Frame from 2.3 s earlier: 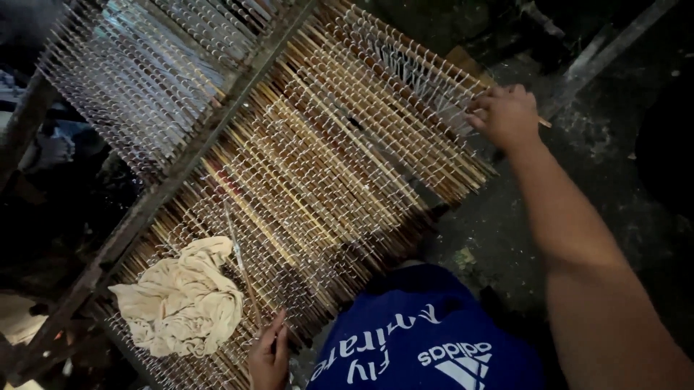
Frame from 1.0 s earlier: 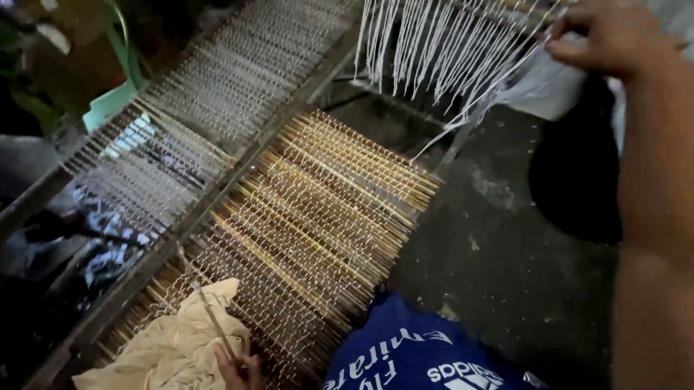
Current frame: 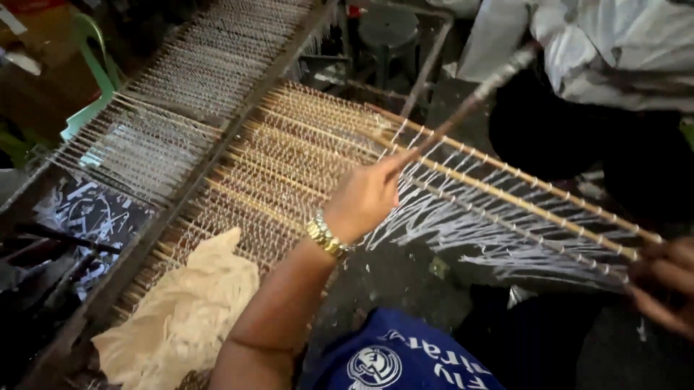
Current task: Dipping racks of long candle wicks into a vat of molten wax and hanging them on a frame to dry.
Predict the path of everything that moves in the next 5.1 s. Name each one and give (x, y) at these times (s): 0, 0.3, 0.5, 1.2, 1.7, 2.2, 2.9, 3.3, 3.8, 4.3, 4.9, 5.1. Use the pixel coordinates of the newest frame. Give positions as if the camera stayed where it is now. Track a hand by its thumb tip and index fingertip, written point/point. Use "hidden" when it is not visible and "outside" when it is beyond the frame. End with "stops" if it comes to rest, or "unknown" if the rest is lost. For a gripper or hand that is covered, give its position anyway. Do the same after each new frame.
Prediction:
three bamboo rods with white wicks: (504, 200) (549, 278) (571, 324) outside outside outside outside outside outside outside outside outside
wax-coated wooden stick: (472, 101) (591, 193) (633, 243) outside outside outside outside outside outside outside outside outside
left hand: (391, 177)/(411, 151) (427, 256)/(463, 223) (465, 300)/(501, 269) outside outside outside outside outside outside outside outside outside
right hand: (629, 293)/(628, 275) outside outside outside outside outside outside outside outside outside outside outside

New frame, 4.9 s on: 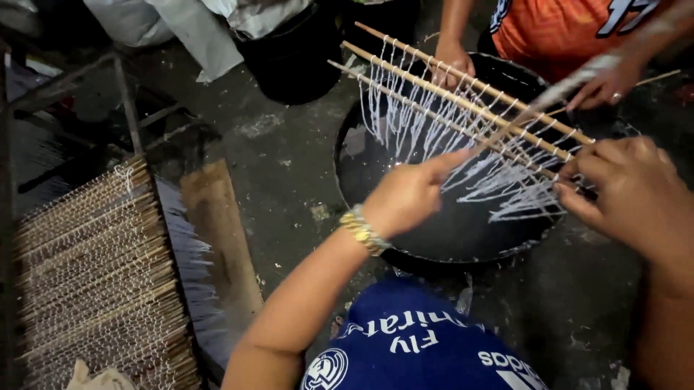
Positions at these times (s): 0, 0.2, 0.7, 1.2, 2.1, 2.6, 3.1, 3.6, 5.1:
three bamboo rods with white wicks: (461, 105) (454, 105) (460, 100) (398, 165) (393, 170) (423, 129) (419, 135) (419, 147) (423, 146)
wax-coated wooden stick: (548, 100) (607, 137) (574, 156) (235, 203) (267, 248) (335, 178) (333, 159) (365, 152) (418, 200)
left hand: (435, 188)/(467, 151) (474, 192)/(511, 157) (447, 207)/(481, 179) (248, 266)/(256, 250) (274, 295)/(279, 285) (306, 237)/(306, 219) (307, 207)/(306, 191) (326, 197)/(328, 182) (368, 236)/(374, 221)
right hand: (560, 189)/(569, 178) (551, 192)/(562, 179) (547, 181)/(545, 170) (440, 239)/(445, 234) (430, 237)/(435, 231) (494, 185)/(499, 178) (491, 195)/(494, 189) (485, 207)/(487, 200) (480, 204)/(485, 199)

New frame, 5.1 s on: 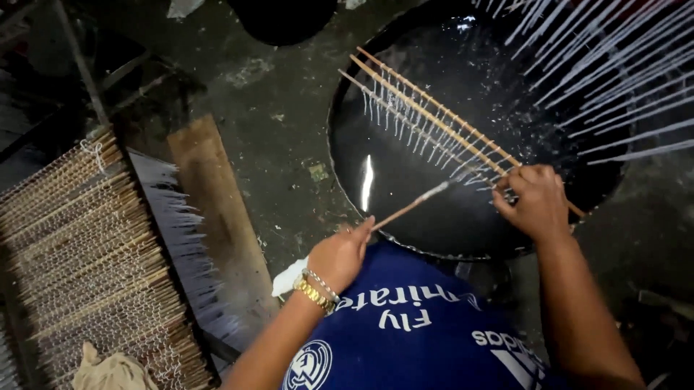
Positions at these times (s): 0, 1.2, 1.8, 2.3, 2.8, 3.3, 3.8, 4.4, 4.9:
three bamboo rods with white wicks: (434, 121) (436, 120) (430, 119) (424, 122) (436, 120) (442, 116) (438, 116) (511, 50) (526, 31)
wax-coated wooden stick: (425, 196) (453, 215) (574, 205) (568, 219) (574, 251) (442, 216) (367, 200) (414, 181) (484, 199)
left hand: (367, 239)/(374, 219) (395, 247)/(390, 243) (468, 231)/(490, 205) (469, 215)/(484, 199) (455, 242)/(478, 215) (371, 256)/(379, 235) (324, 262)/(325, 242) (339, 224)/(351, 207) (383, 226)/(400, 204)
right hand: (497, 194)/(504, 190) (489, 194)/(498, 186) (482, 192)/(491, 185) (489, 201)/(486, 188) (489, 195)/(497, 187) (496, 186)/(498, 181) (488, 189)/(494, 182) (615, 172)/(629, 166) (620, 170)/(625, 158)

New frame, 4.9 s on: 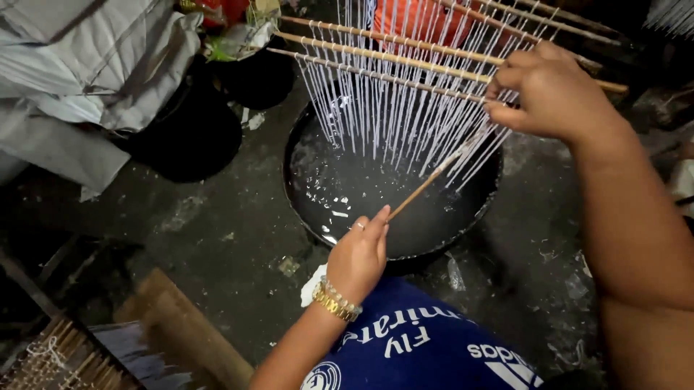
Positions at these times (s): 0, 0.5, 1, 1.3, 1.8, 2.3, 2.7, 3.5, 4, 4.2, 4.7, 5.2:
three bamboo rods with white wicks: (401, 65) (407, 40) (397, 40) (389, 41) (396, 32) (398, 35) (404, 36) (394, 29) (391, 33) (391, 28) (391, 24) (398, 27)
wax-coated wooden stick: (439, 170) (427, 209) (433, 156) (439, 160) (421, 197) (422, 149) (411, 191) (398, 142) (397, 178) (394, 192) (384, 143) (391, 136)
left hand: (385, 231)/(387, 208) (382, 251)/(383, 240) (377, 222)/(379, 197) (390, 213)/(394, 191) (377, 239)/(383, 228) (369, 219)/(370, 194) (369, 240)/(369, 225) (350, 223)/(348, 198) (361, 231)/(361, 215) (360, 239)/(362, 227) (335, 229)/(332, 202) (344, 218)/(340, 190)
right hand: (497, 107)/(495, 102) (505, 88)/(505, 74) (500, 87)/(503, 78) (498, 86)/(497, 76) (494, 69)/(497, 60) (488, 73)/(490, 60) (488, 70)/(492, 60) (494, 74)/(498, 61) (490, 75)/(494, 58) (492, 70)/(499, 54) (497, 71)/(500, 59) (502, 74)/(503, 61)

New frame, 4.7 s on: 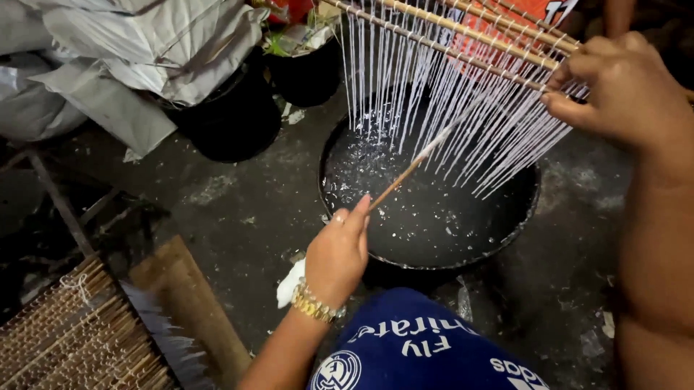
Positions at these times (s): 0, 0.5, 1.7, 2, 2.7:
three bamboo rods with white wicks: (455, 41) (462, 45) (487, 41) (478, 40) (498, 40)
wax-coated wooden stick: (428, 149) (437, 144) (440, 148) (451, 138) (410, 215)
left hand: (365, 223)/(367, 197) (376, 213)/(377, 186) (378, 216)/(382, 191) (397, 198)/(401, 174) (366, 251)/(373, 249)
right hand: (552, 101)/(557, 90) (556, 104)/(560, 92) (574, 96)/(583, 83) (569, 101)/(577, 88) (588, 91)/(599, 73)

